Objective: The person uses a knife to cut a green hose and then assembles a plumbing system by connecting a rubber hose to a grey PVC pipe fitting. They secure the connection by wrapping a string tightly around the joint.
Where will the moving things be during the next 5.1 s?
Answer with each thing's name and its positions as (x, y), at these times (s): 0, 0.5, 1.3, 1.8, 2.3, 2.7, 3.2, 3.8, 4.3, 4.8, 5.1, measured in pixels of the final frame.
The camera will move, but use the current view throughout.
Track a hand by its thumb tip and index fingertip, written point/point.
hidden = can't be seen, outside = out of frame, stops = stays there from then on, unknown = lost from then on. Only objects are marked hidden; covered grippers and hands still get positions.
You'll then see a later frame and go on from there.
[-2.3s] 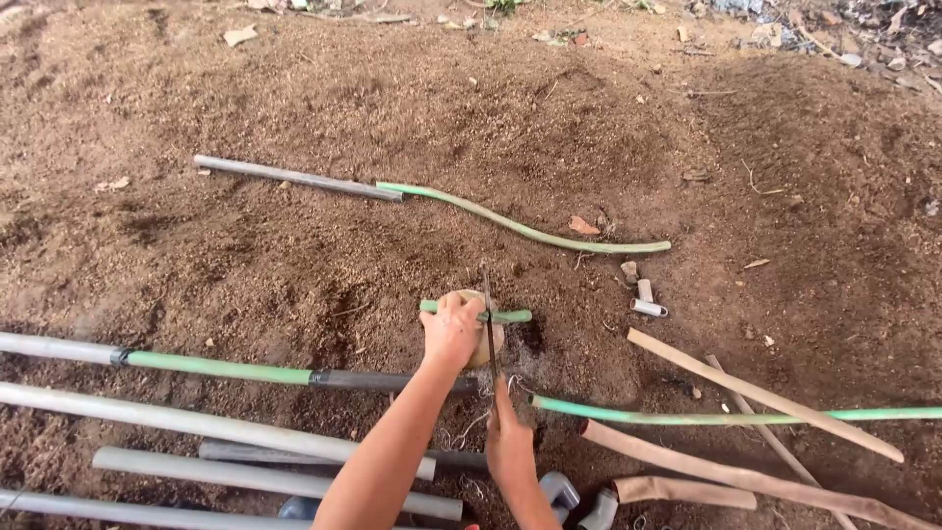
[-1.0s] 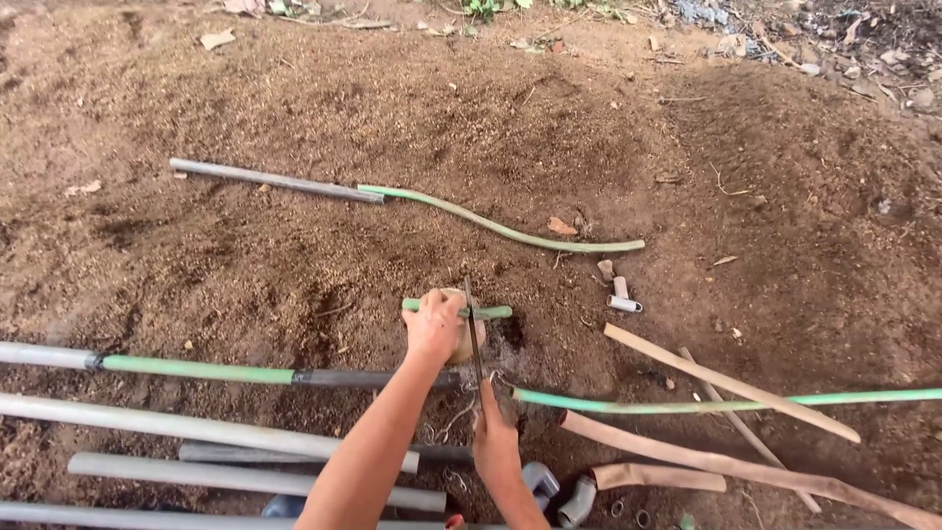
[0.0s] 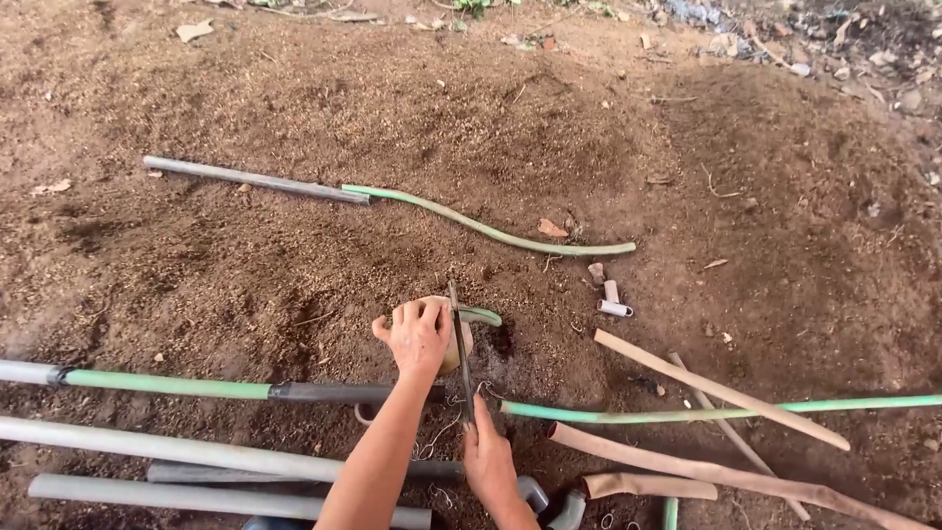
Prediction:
dark metal cutting blade (hacksaw): (464, 361) (459, 350) (459, 344) (457, 349) (459, 346) (471, 358) (465, 361) (459, 356) (456, 335) (459, 342) (457, 331)
right hand: (470, 430)/(477, 392) (468, 433)/(475, 396) (464, 416)/(471, 385) (468, 434)/(474, 400) (467, 419)/(473, 385) (482, 440)/(489, 404) (480, 450)/(488, 413) (469, 434)/(475, 401) (462, 397)/(471, 368) (465, 415)/(474, 387) (462, 392)/(471, 363)

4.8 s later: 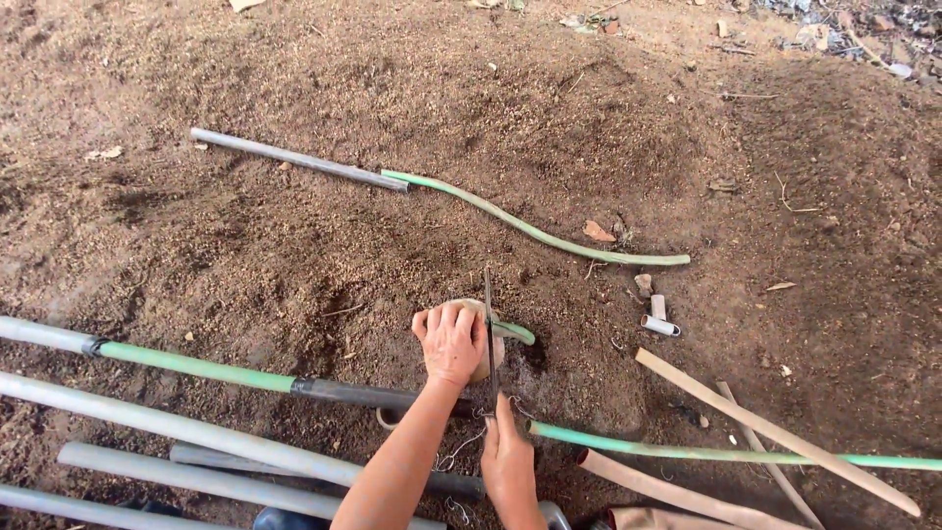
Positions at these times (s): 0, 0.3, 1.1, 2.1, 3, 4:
right hand: (492, 427)/(504, 398) (491, 403)/(503, 373) (488, 402)/(504, 373) (494, 435)/(505, 408) (496, 413)/(506, 385) (490, 412)/(501, 386)

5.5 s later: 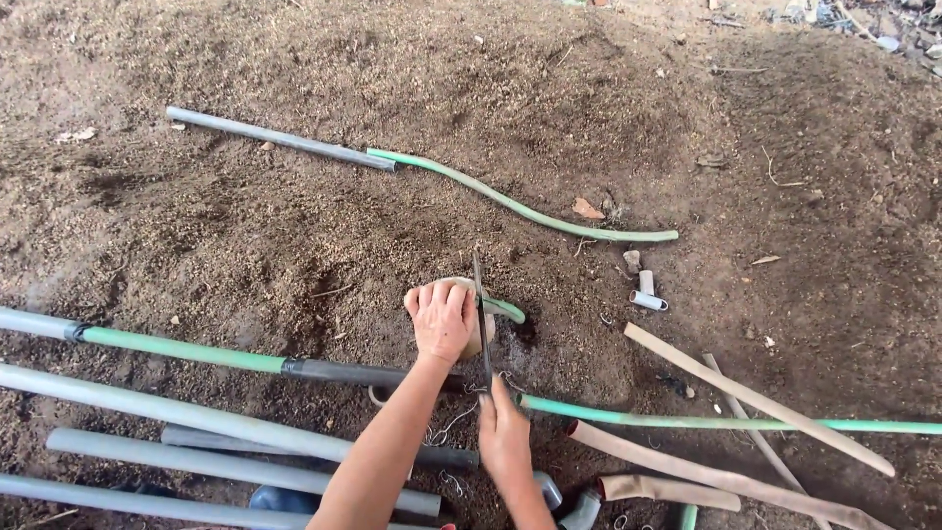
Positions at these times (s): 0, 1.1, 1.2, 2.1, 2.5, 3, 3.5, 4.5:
right hand: (484, 402)/(492, 370) (482, 422)/(491, 389) (485, 402)/(496, 375) (486, 383)/(497, 357) (486, 384)/(495, 359) (482, 397)/(492, 367) (481, 396)/(493, 370) (485, 388)/(495, 360)

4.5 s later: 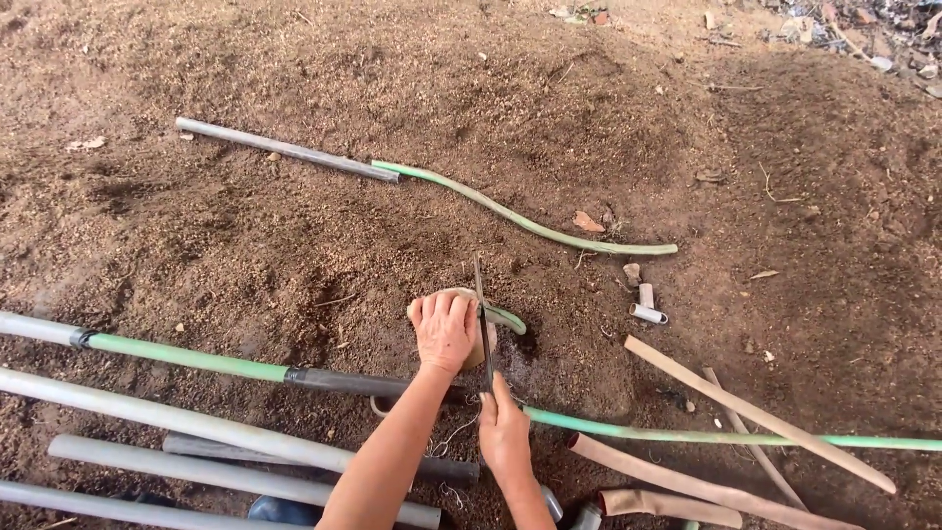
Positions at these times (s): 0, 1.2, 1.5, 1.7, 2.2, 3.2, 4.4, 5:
dark metal cutting blade (hacksaw): (484, 333) (485, 334) (487, 353) (484, 342) (485, 357) (486, 342) stops
right hand: (485, 402)/(496, 374) (485, 404)/(498, 378) (488, 426)/(499, 393) (483, 418)/(498, 391) (484, 438)/(494, 407) (487, 416)/(496, 381) (485, 419)/(500, 387) (485, 427)/(501, 400)

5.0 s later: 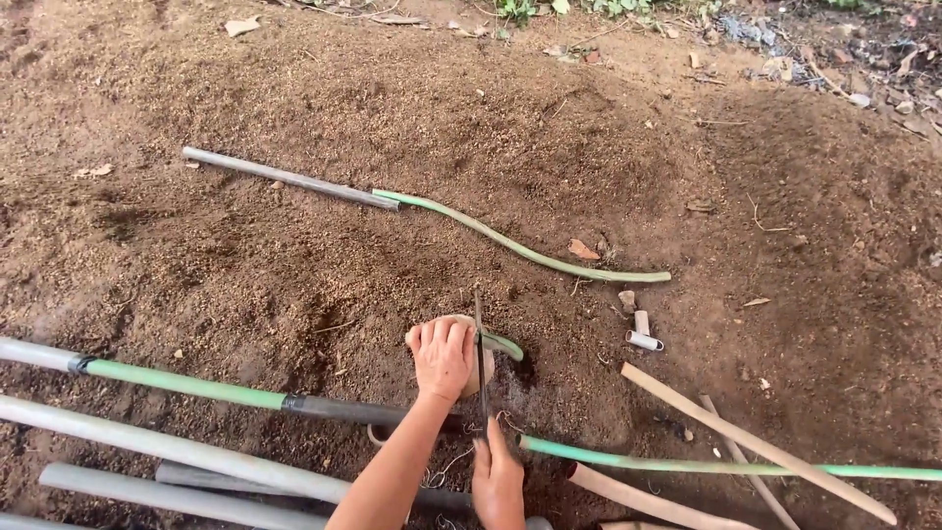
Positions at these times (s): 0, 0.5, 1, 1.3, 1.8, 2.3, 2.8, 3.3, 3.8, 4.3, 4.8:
right hand: (478, 450)/(495, 423) (478, 470)/(486, 434) (482, 453)/(496, 419) (479, 459)/(492, 432) (482, 466)/(495, 436) (483, 431)/(496, 406) (484, 417)/(498, 391) (478, 430)/(494, 404) (479, 447)/(494, 415) (481, 467)/(492, 434) (481, 466)/(490, 432)

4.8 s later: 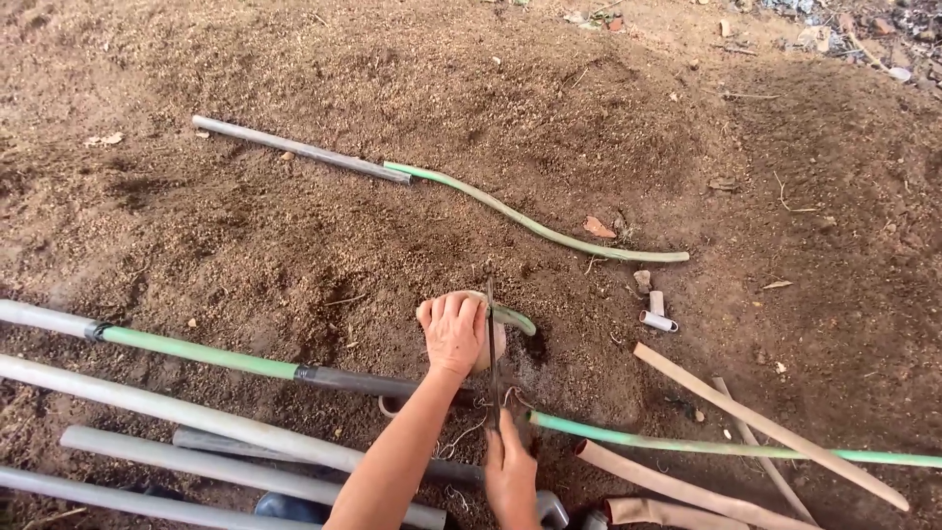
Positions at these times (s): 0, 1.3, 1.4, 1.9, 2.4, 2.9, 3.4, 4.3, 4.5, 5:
dark metal cutting blade (hacksaw): (493, 359) (491, 346) (490, 326) (491, 352) (491, 341) (492, 340) (490, 360) (492, 358) (491, 335) (492, 333)
right hand: (492, 440)/(500, 407) (489, 422)/(503, 395) (490, 392)/(502, 368) (485, 429)/(493, 395) (489, 414)/(500, 379) (485, 413)/(501, 384) (485, 442)/(500, 415) (488, 439)/(501, 411) (490, 401)/(504, 377) (489, 398)/(504, 373)

